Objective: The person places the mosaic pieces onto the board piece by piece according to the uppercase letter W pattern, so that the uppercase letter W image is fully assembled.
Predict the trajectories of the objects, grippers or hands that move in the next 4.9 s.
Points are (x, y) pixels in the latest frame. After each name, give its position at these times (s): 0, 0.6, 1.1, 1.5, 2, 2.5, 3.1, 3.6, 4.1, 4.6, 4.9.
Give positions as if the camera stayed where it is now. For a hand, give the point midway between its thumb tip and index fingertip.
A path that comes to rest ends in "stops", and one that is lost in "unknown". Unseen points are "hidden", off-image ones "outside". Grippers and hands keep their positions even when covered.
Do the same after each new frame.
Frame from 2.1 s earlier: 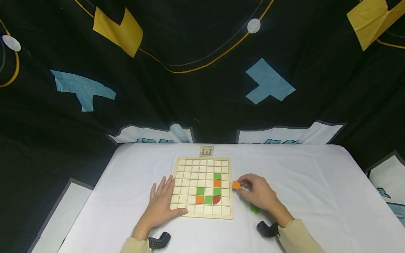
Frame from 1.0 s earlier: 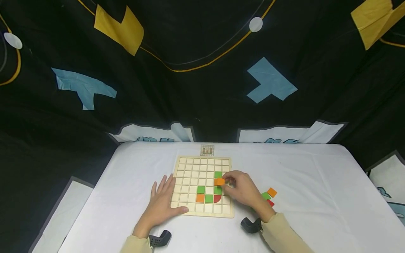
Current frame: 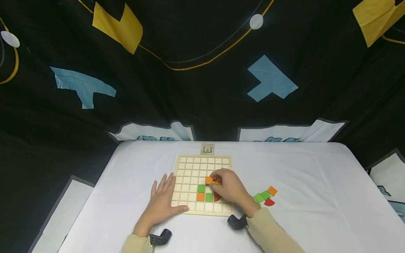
right hand: (206, 180) (201, 179) (200, 179) (200, 179) (200, 179) (198, 181) (197, 185) (201, 185) (224, 188) (244, 191) (256, 193)

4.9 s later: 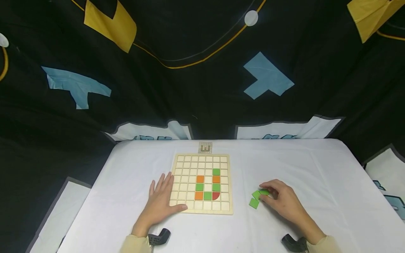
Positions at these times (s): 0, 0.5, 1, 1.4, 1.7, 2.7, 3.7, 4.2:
green square tile: (263, 193) (263, 193) (263, 193) (263, 192) (262, 191) (260, 185) (237, 185) (223, 187)
right hand: (254, 191) (258, 190) (259, 188) (261, 190) (259, 190) (257, 185) (234, 186) (220, 188)

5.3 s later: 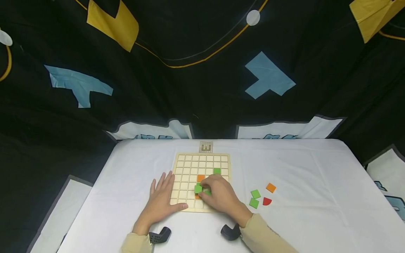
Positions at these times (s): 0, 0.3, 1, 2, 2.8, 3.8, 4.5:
green square tile: (198, 189) (193, 190) (191, 193) stops
right hand: (195, 189) (191, 190) (188, 192) (188, 193) (190, 192) (225, 185) (257, 196)

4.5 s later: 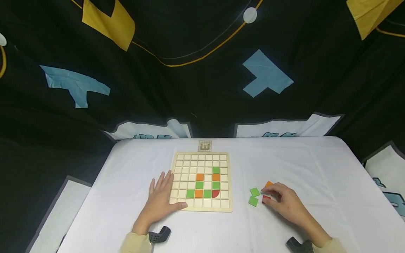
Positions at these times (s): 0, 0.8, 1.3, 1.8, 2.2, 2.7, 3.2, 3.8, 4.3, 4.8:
red quarter-circle tile: (266, 199) (266, 200) (265, 200) (265, 200) (261, 199) (246, 198) (227, 195) (206, 194) (193, 192) (183, 193)
right hand: (256, 195) (258, 200) (259, 201) (258, 201) (254, 199) (239, 198) (221, 195) (200, 194) (188, 192) (180, 192)

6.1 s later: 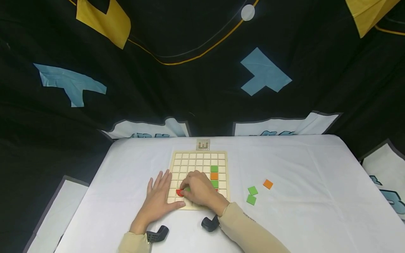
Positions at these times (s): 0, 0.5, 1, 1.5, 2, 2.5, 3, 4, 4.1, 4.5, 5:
right hand: (177, 190) (176, 191) (177, 190) (177, 186) (193, 180) (219, 177) (241, 181) (249, 189) (249, 190) (249, 190) (248, 186)

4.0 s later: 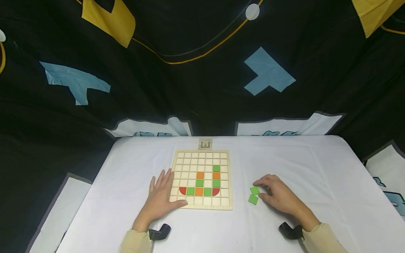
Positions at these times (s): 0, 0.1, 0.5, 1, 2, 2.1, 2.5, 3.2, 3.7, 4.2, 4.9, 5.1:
green square tile: (254, 190) (254, 190) (254, 190) (254, 186) (240, 182) (236, 181) (228, 181) (209, 181) (199, 182) (188, 181) (183, 182) (183, 182)
right hand: (251, 189) (251, 189) (251, 190) (250, 186) (236, 182) (232, 182) (223, 181) (205, 181) (195, 182) (186, 181) (181, 181) (180, 181)

